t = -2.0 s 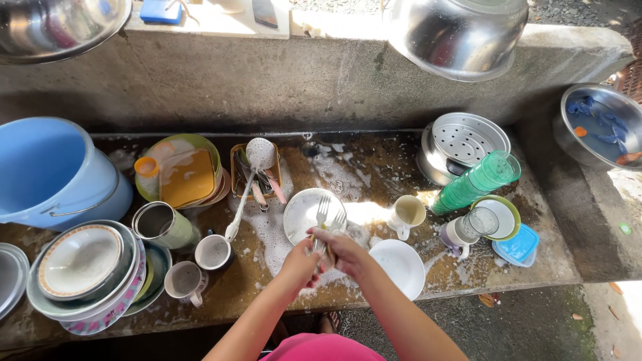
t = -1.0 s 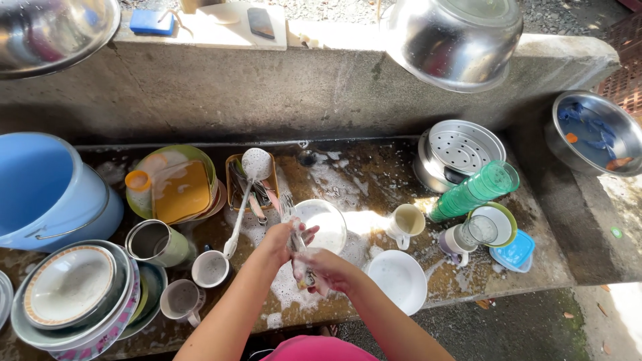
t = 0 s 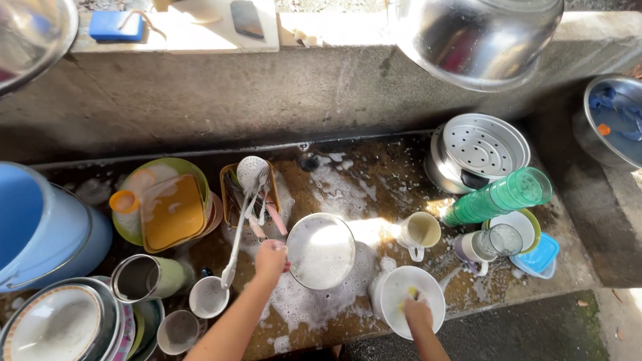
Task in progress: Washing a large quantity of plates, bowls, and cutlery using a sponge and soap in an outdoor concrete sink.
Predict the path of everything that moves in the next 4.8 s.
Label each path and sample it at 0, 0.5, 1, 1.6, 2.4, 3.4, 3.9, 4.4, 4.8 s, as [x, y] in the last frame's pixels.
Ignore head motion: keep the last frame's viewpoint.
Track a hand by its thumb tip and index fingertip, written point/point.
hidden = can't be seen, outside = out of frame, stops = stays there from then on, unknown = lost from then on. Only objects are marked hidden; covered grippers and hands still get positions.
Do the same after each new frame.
green and yellow sponge: [412, 297] [404, 312] [404, 312] [396, 312] [367, 277] [358, 260] [359, 253] [341, 309] [341, 333]
small steel bowl of suds: [320, 251] [318, 257] [323, 290] [331, 290] stops
bunch of metal spoons: hidden hidden hidden hidden [317, 286] [334, 284] [336, 281] [348, 303] [306, 293]
left hand: [284, 251]/[281, 248] [305, 270]/[305, 252] [309, 298]/[310, 297] [319, 298]/[317, 296] [314, 310]/[308, 301] [332, 306]/[338, 304] [332, 324]/[341, 313] [324, 281]/[314, 279] [293, 263]/[308, 266]
right hand: [411, 291]/[423, 290] [335, 297]/[330, 288] [347, 326]/[342, 325] [390, 328]/[395, 291] [353, 280]/[364, 268] [342, 262]/[337, 238] [343, 241]/[338, 253] [326, 282]/[324, 292] [317, 307]/[326, 313]

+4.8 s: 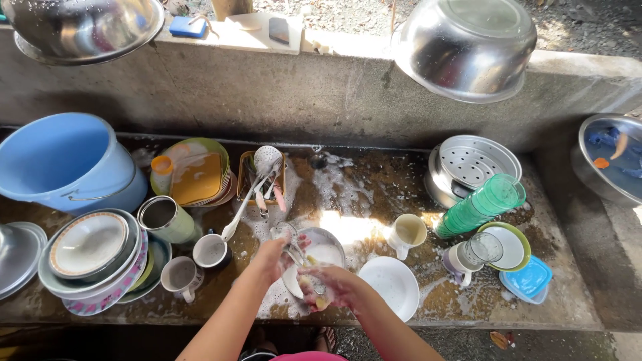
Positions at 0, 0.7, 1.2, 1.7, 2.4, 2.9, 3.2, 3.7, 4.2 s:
green and yellow sponge: [316, 286] [304, 266] [365, 284] [397, 286] [386, 296] [393, 292] stops
bunch of metal spoons: [295, 256] [265, 198] [257, 176] [253, 182] stops
bunch of metal spoons: hidden hidden hidden hidden hidden [302, 280] [306, 265] [341, 263] [322, 267]
left hand: [289, 229]/[302, 236] [270, 206]/[276, 206] [259, 199]/[252, 188] [323, 276]/[317, 255] [315, 284]/[308, 285] [297, 288]/[300, 295] [304, 273]/[306, 274] [289, 257]/[295, 260] [299, 252]/[317, 242]
right hand: [302, 269]/[310, 277] [299, 255]/[298, 261] [353, 281]/[361, 284] [385, 283]/[406, 285] [376, 309]/[392, 292] [385, 297]/[404, 288] [349, 271]/[347, 269] [338, 261]/[330, 262] [313, 270]/[308, 275]

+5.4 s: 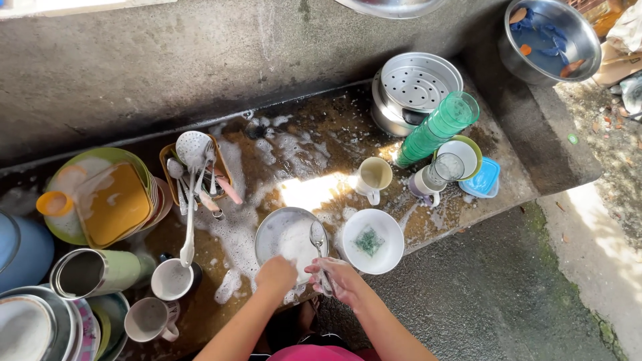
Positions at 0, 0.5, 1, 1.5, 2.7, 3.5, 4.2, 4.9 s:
green and yellow sponge: [369, 242] [358, 239] [351, 231] [277, 235] [287, 238] [239, 247] [281, 252] [370, 238]
bunch of metal spoons: [320, 256] [286, 257] [279, 249] [272, 250] [277, 243] [239, 234] [196, 187] [177, 181]
left hand: [291, 266]/[285, 270] [286, 255]/[294, 257] [277, 260]/[277, 255] [277, 259]/[272, 252] [283, 254]/[278, 243] [243, 232]/[249, 239] [206, 204]/[209, 204] [304, 248]/[305, 253]
right hand: [321, 259]/[314, 263] [350, 242]/[360, 227] [346, 241]/[342, 223] [278, 232]/[275, 236] [286, 212]/[278, 224] [233, 250]/[230, 254] [283, 244]/[279, 246] [375, 226]/[376, 227]

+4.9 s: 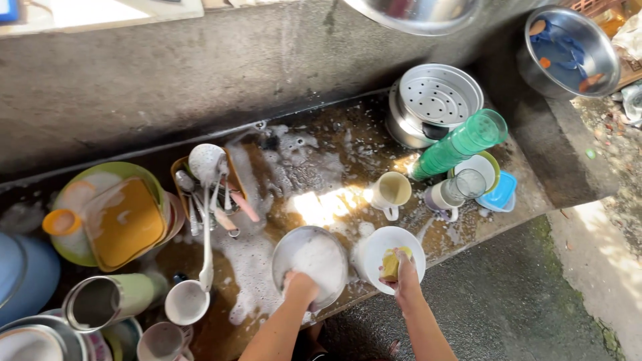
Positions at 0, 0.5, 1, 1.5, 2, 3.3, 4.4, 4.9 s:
green and yellow sponge: [394, 263] [395, 258] [385, 268] [392, 257] [396, 260] [385, 247] [334, 274] [329, 252]
bunch of metal spoons: hidden hidden hidden [307, 283] [313, 274] [309, 256] [314, 266] [305, 271]
left hand: [322, 267]/[322, 271] [315, 272]/[316, 276] [308, 266]/[312, 271] [311, 282]/[316, 286] [317, 290]/[320, 291] [302, 280]/[302, 274] [308, 292]/[312, 301] [304, 290]/[310, 296]
right hand: [397, 249]/[397, 249] [383, 262]/[397, 248] [380, 282]/[377, 266] [381, 268]/[389, 246] [315, 268]/[314, 277] [373, 245]/[382, 241] [349, 231]/[315, 221] [317, 233]/[312, 237]

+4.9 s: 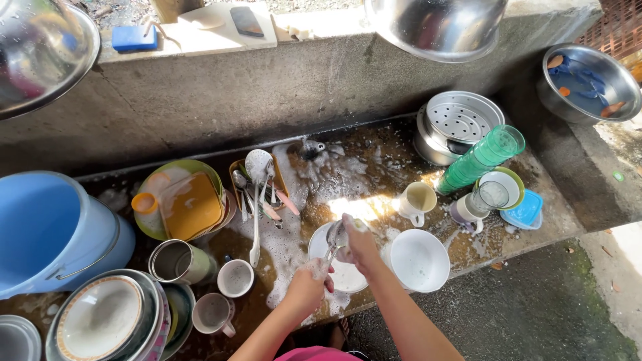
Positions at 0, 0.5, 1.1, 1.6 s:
green and yellow sponge: [351, 233] [321, 250] [349, 253] [368, 255]
bunch of metal spoons: [330, 253] [326, 252] [282, 226] [255, 205]
left hand: [329, 267]/[334, 274] [319, 282]/[322, 283] [284, 257]/[287, 261] [260, 229]/[258, 233]
right hand: [342, 221]/[337, 227] [325, 228]/[321, 236] [280, 235]/[279, 248] [371, 241]/[373, 245]

